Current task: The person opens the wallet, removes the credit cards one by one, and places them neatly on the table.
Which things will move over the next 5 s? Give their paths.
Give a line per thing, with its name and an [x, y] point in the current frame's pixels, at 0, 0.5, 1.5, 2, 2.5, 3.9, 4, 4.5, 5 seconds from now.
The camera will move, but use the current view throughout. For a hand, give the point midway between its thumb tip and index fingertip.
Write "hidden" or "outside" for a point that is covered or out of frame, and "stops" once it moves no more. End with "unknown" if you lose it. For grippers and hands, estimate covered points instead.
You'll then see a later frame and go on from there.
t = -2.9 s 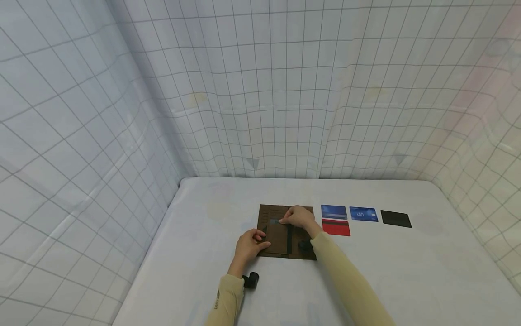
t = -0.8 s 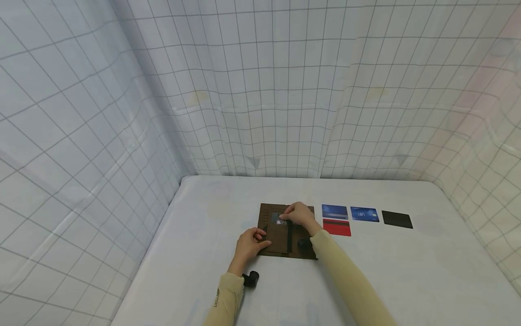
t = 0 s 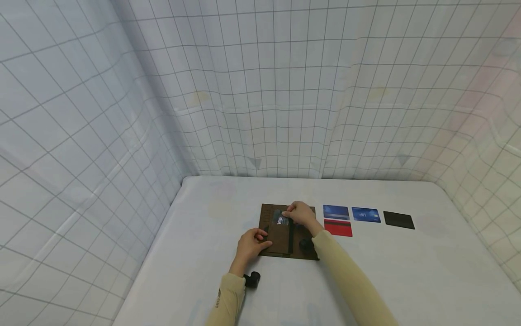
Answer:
black VIP card: [281, 218] [281, 217] [282, 215] [284, 210] [293, 205] [363, 217] [365, 221] [368, 228] [368, 231]
right hand: [277, 213] [278, 211] [279, 208] [284, 203] [295, 199] [368, 216] [371, 219] [375, 228] [375, 234]

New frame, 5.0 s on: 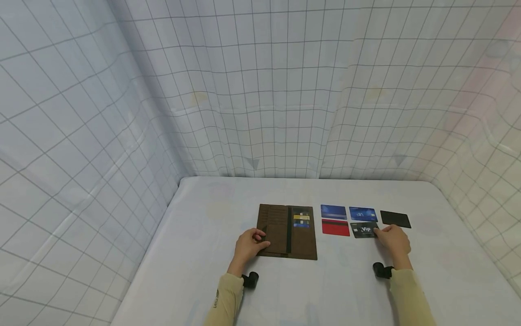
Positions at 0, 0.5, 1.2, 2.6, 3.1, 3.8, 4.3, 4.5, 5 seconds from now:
right hand: [372, 233] [372, 234] [372, 233] [309, 208] [298, 211] stops

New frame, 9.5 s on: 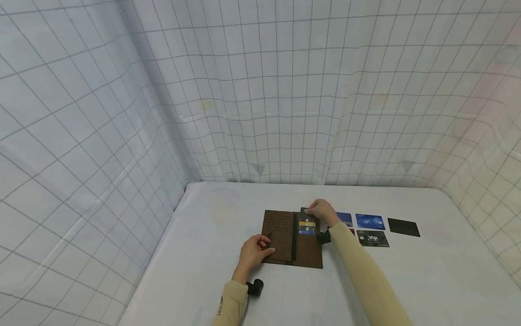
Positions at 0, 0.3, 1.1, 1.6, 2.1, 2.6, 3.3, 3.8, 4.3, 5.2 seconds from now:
plain dark gray card: [308, 213] [308, 213] [308, 211] [308, 208] [312, 208] [317, 207] [325, 202] [349, 202] [377, 215] [408, 243]
right hand: [300, 211] [301, 210] [301, 205] [305, 199] [313, 202] [317, 202] [327, 200] [351, 201] [380, 214] [412, 244]

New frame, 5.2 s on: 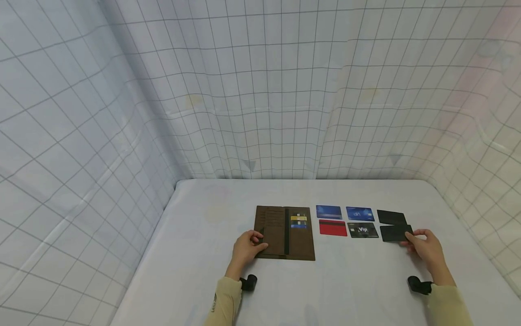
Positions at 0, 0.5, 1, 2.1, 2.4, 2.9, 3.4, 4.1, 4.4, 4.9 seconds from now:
right hand: [400, 234] [402, 240] [401, 242] [372, 218] [328, 210] [298, 211] [294, 215] stops

